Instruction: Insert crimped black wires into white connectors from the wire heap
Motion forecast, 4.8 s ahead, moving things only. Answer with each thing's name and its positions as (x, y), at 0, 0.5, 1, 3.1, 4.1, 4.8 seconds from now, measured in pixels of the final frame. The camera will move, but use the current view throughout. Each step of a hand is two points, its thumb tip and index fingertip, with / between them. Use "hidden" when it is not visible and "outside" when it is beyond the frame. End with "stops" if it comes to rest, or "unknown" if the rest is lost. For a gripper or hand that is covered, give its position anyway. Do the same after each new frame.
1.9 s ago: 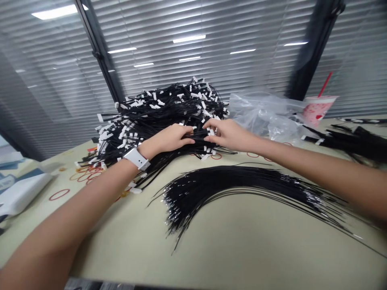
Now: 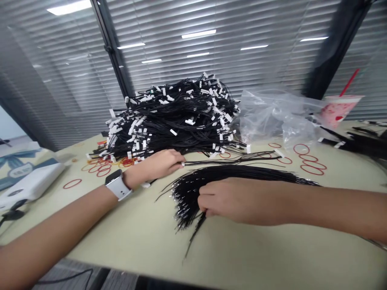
black wire harness with white connectors: (233, 160) (236, 158) (236, 158) (242, 157) (239, 160) (247, 160)
bundle of black crimped wires: (243, 174) (244, 173) (244, 176) (246, 171) hidden (235, 183)
left hand: (184, 165)/(188, 166) (189, 166)/(195, 163) (190, 165)/(189, 166) (195, 184)/(177, 161) (197, 158)/(194, 152) (194, 166)/(191, 159)
right hand: (210, 214)/(215, 219) (208, 192)/(205, 197) (255, 189)/(255, 159) (275, 168)/(273, 148) unknown

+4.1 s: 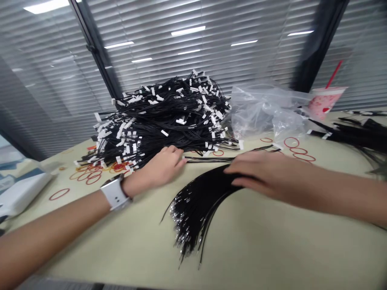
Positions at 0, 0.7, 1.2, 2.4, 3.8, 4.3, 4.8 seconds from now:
black wire harness with white connectors: (233, 157) (240, 158) (240, 155) (211, 165) (235, 162) stops
left hand: (189, 159)/(187, 152) (187, 167)/(184, 160) (190, 152)/(190, 149) (186, 171)/(185, 166) (180, 179)/(183, 174) (184, 180)/(184, 177) (184, 180)/(185, 177)

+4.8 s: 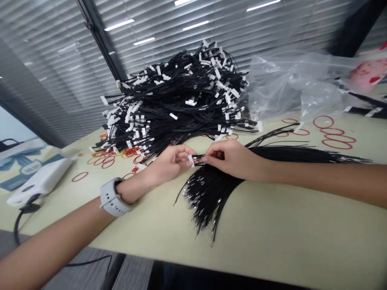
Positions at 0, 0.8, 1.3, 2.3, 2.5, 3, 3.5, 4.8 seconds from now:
left hand: (196, 163)/(196, 160) (195, 163)/(196, 159) (196, 165)/(200, 162) (199, 166)/(207, 163) (201, 163)/(207, 159) (196, 157)/(201, 153) (198, 157)/(202, 153) (200, 161)/(207, 155)
right hand: (204, 159)/(208, 164) (206, 161)/(207, 166) (205, 161)/(207, 165) (206, 161)/(208, 166) (206, 158)/(207, 163) (208, 154)/(206, 156) (210, 152)/(199, 154) (208, 157)/(205, 143)

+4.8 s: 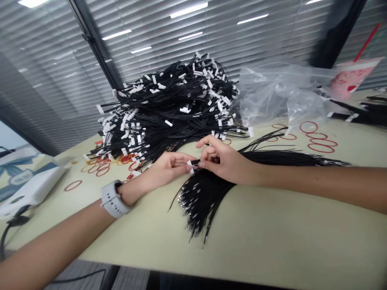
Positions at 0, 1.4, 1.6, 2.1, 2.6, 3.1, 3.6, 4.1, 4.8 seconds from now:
left hand: (194, 168)/(201, 161) (197, 169)/(204, 166) (197, 171)/(204, 167) (196, 168)/(197, 170) (193, 167)/(193, 160) stops
right hand: (202, 163)/(199, 150) (202, 167)/(194, 157) (202, 166)/(193, 162) (203, 164)/(193, 166) (214, 184)/(213, 191) (199, 165)/(201, 169) (204, 164)/(205, 169) stops

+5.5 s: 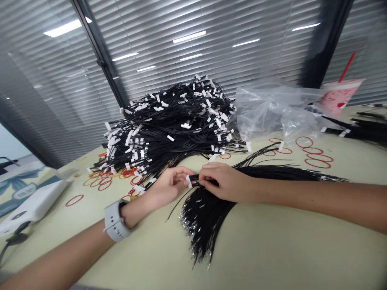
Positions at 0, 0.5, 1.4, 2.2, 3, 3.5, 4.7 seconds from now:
right hand: (204, 181)/(205, 186) (203, 182)/(204, 188) (199, 183)/(202, 189) (197, 183)/(202, 187) (211, 204)/(210, 207) (209, 198)/(204, 203) (204, 177)/(206, 183)

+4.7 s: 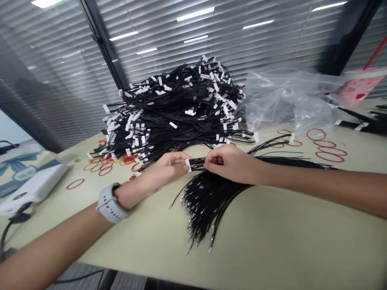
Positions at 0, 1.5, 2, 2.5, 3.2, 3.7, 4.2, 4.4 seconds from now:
black wire harness with white connectors: (249, 152) (246, 153) (248, 151) (244, 151) (241, 152) (239, 154) stops
left hand: (192, 169)/(194, 164) (197, 173)/(199, 169) (195, 167)/(198, 164) (195, 161)/(196, 159) (196, 160)/(198, 159) (207, 168)/(204, 156) (203, 159)/(203, 155) (210, 159)/(206, 157)
right hand: (207, 165)/(209, 171) (203, 169)/(205, 173) (208, 171)/(207, 169) (210, 158)/(210, 167) (213, 161)/(209, 161) (203, 158)/(202, 163) (204, 147)/(204, 152) (205, 144)/(206, 149)

